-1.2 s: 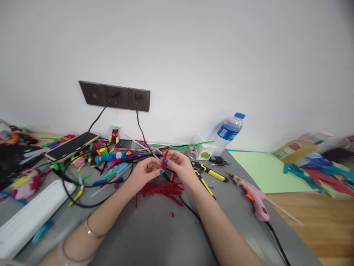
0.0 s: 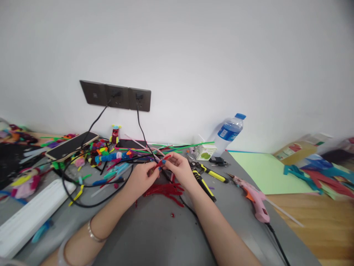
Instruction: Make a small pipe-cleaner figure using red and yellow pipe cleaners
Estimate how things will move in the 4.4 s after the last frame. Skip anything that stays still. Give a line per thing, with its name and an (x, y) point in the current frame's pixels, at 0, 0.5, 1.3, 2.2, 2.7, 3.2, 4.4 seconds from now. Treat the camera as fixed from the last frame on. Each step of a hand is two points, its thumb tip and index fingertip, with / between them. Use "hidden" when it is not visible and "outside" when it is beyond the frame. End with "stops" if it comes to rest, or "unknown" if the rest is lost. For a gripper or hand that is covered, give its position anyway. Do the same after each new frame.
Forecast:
red and yellow pipe-cleaner figure: (161, 164) (161, 164) (158, 166) (156, 165) (157, 165) (157, 165) (163, 184)
left hand: (159, 169)/(158, 178) (159, 168)/(158, 183) (161, 161)/(161, 166) (158, 161)/(156, 161) (156, 159)/(153, 159) (156, 160)/(152, 158) (167, 195)/(167, 195)
right hand: (162, 162)/(165, 161) (163, 160)/(165, 160) (163, 164)/(162, 170) (164, 164)/(162, 165) (163, 164)/(163, 164) (164, 161)/(165, 160) (169, 187)/(168, 185)

